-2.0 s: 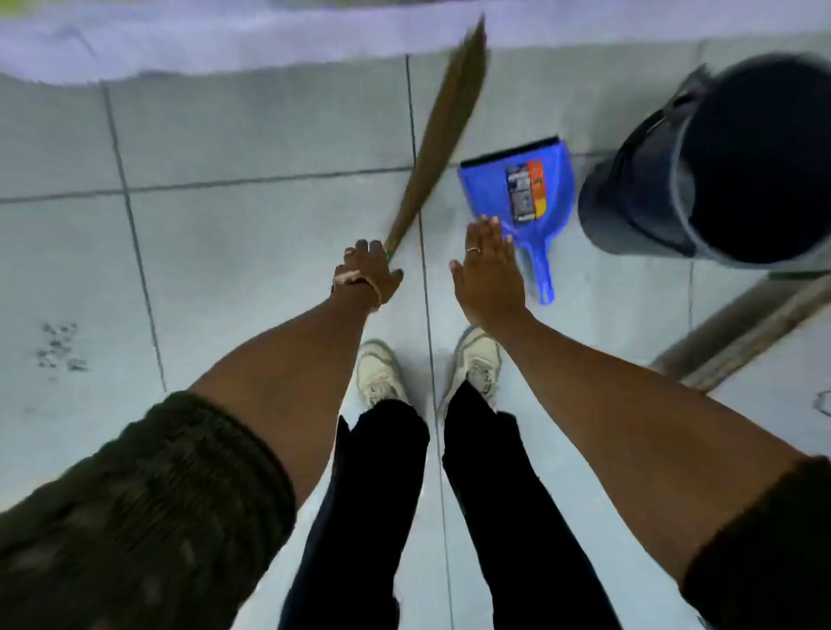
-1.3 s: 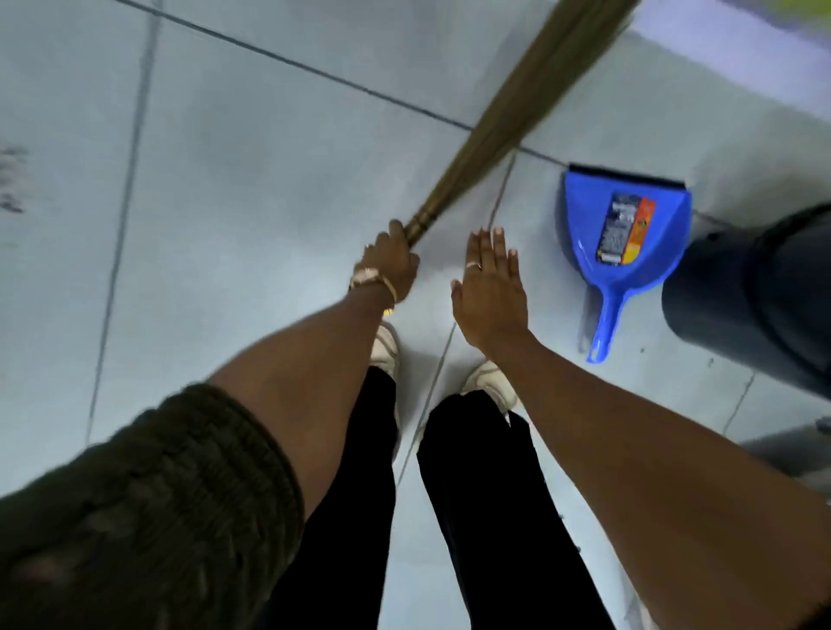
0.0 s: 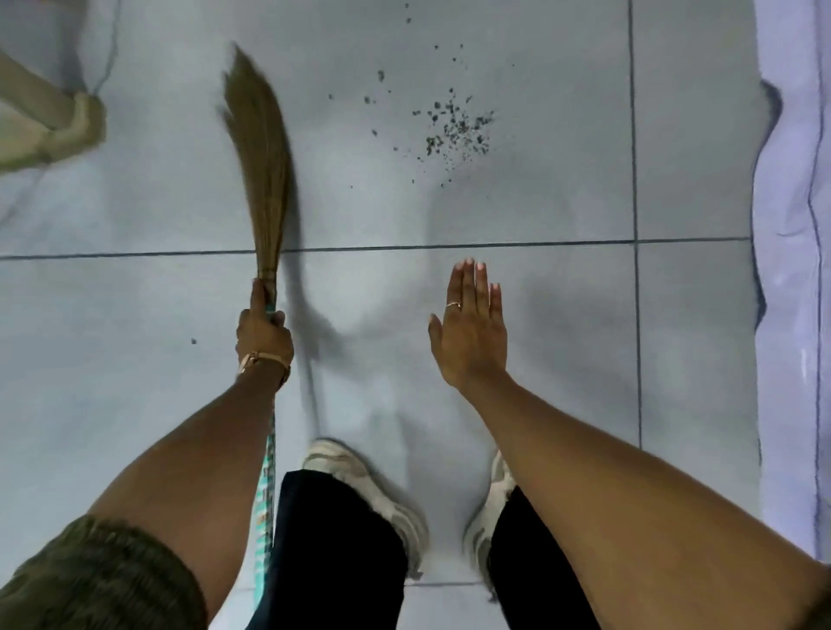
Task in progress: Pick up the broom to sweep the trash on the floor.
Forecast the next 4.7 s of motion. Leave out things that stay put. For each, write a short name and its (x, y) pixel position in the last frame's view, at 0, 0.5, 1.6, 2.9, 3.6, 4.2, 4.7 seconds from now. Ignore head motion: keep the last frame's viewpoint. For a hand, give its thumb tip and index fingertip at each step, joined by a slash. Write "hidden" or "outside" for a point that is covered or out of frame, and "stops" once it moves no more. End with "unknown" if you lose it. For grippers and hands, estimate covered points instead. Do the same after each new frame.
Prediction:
brown grass broom: (267, 234) (413, 197) (422, 60) (629, 258) (475, 216) (412, 335) (401, 213)
small pile of brown trash crumbs: (454, 130) (464, 128) (467, 126) (467, 126) (461, 176) (453, 171) (443, 149)
left hand: (267, 327)/(253, 280) (402, 282)/(391, 242) (391, 123)/(393, 75) (573, 304)/(600, 281) (437, 306)/(461, 253) (332, 403)/(365, 363) (333, 272)/(370, 234)
right hand: (436, 309)/(467, 261) (493, 333)/(509, 280) (481, 272)/(509, 243) (583, 362)/(617, 321) (547, 334)/(574, 270) (470, 392)/(491, 329) (447, 357)/(458, 299)

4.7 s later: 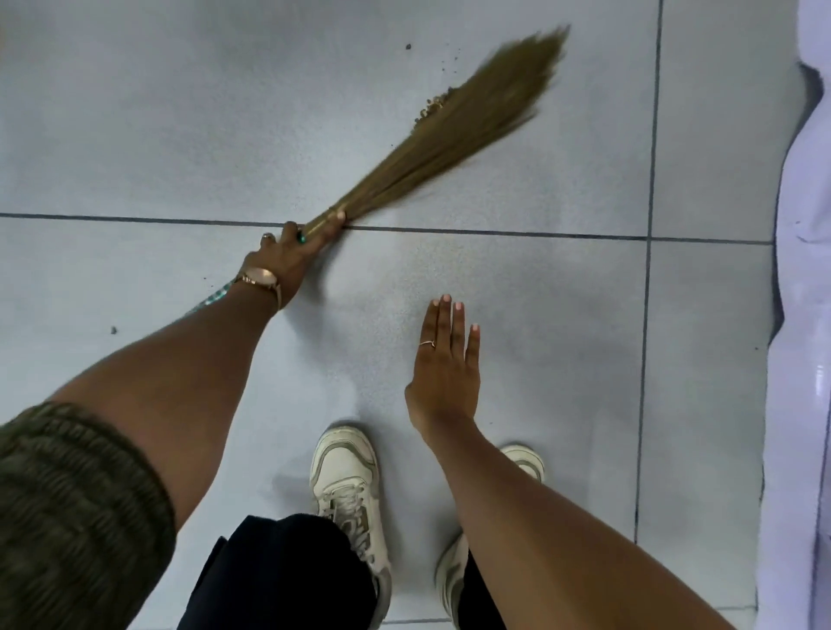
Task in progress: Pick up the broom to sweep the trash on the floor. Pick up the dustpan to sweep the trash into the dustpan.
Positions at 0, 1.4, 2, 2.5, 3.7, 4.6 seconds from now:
brown grass broom: (379, 186) (430, 187) (607, 449) outside (522, 196) (380, 85)
blue plastic dustpan: hidden hidden outside outside (523, 371) (472, 202)
small pile of brown trash crumbs: (435, 105) (500, 108) (485, 106) stops
left hand: (292, 254)/(340, 210) (365, 322)/(380, 236) (463, 519)/(484, 472) (490, 623)/(502, 612) (402, 253)/(422, 188) (315, 134)/(309, 122)
right hand: (428, 364)/(444, 295) (522, 379)/(562, 304) outside outside (522, 543)/(549, 485) (472, 299)/(493, 279)

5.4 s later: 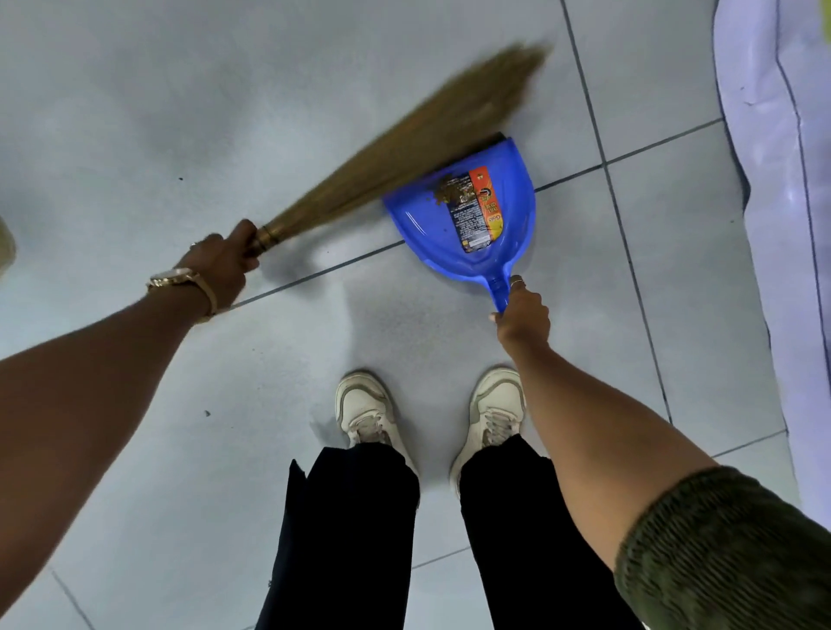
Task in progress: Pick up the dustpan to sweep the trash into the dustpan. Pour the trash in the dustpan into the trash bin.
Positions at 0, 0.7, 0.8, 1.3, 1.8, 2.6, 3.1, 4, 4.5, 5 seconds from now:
brown grass broom: (318, 208) (353, 281) (351, 281) hidden hidden outside outside outside outside (680, 532)
blue plastic dustpan: (469, 218) (493, 247) (508, 247) outside outside outside outside outside outside (643, 605)
small pile of brown trash crumbs: (452, 191) (561, 237) (589, 250) outside outside hidden hidden hidden hidden hidden
left hand: (241, 259)/(246, 245) (281, 337)/(279, 313) (269, 350)/(268, 325) unknown
right hand: (494, 317)/(512, 286) (526, 340)/(539, 305) (537, 365)/(555, 321) outside unknown

